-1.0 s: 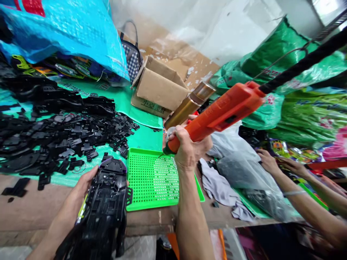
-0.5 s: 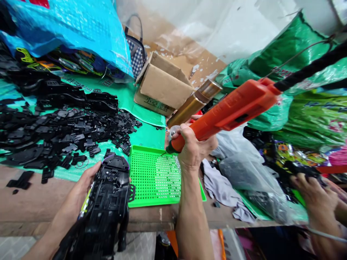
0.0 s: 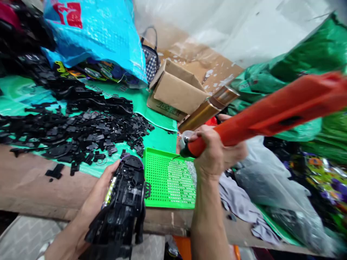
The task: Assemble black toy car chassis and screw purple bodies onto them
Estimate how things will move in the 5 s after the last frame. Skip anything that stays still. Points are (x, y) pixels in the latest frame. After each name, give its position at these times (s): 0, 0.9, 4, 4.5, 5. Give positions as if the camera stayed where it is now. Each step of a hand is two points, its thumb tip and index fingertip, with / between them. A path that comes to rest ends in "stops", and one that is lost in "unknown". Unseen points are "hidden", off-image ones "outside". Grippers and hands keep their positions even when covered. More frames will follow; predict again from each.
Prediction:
orange electric screwdriver: (266, 117) (194, 123) (239, 120) (220, 121) (183, 124)
right hand: (206, 125)/(220, 118) (165, 124)/(177, 115) (195, 127)/(207, 123) unknown

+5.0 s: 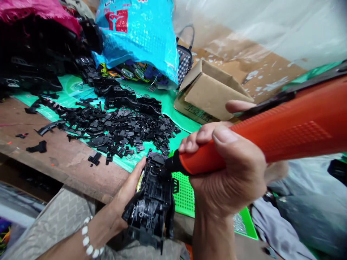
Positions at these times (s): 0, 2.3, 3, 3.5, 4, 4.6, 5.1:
purple toy car with black chassis: (153, 196) (146, 199) (150, 197) (154, 196) (155, 195) (157, 197) (154, 196)
orange electric screwdriver: (266, 137) (337, 142) outside (284, 140) (269, 143) (257, 148) hidden
right hand: (216, 129)/(246, 104) (243, 143)/(260, 136) (286, 131)/(316, 122) (225, 128)/(252, 112) (216, 134)/(239, 117) (193, 143)/(215, 128) (275, 140)/(305, 118)

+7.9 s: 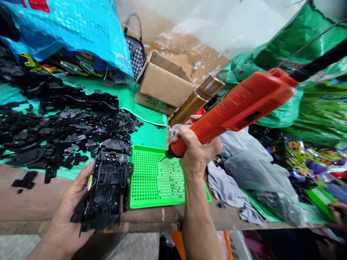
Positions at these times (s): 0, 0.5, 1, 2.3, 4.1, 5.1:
orange electric screwdriver: (230, 112) (230, 113) hidden hidden (234, 118) hidden
right hand: (181, 126)/(191, 120) (181, 123)/(196, 114) unknown

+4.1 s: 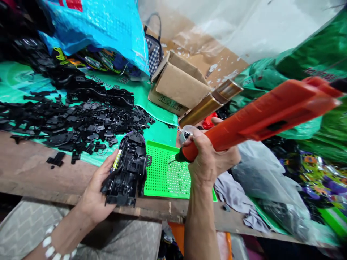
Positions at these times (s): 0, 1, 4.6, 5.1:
orange electric screwdriver: (256, 121) (165, 148) hidden hidden
left hand: (126, 177)/(117, 153) (119, 152)/(126, 148) (115, 153)/(129, 149) (114, 155)/(117, 150)
right hand: (196, 128)/(215, 121) (154, 137)/(164, 124) unknown

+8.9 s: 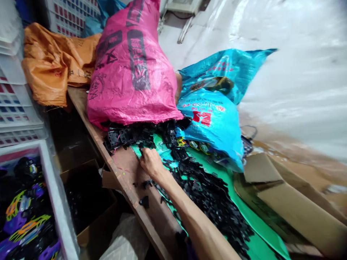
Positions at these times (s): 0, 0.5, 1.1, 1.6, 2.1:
purple toy car with black chassis: hidden (179, 250) (163, 241) (159, 231) (158, 219)
black plastic toy car spoiler: hidden outside outside outside (184, 249)

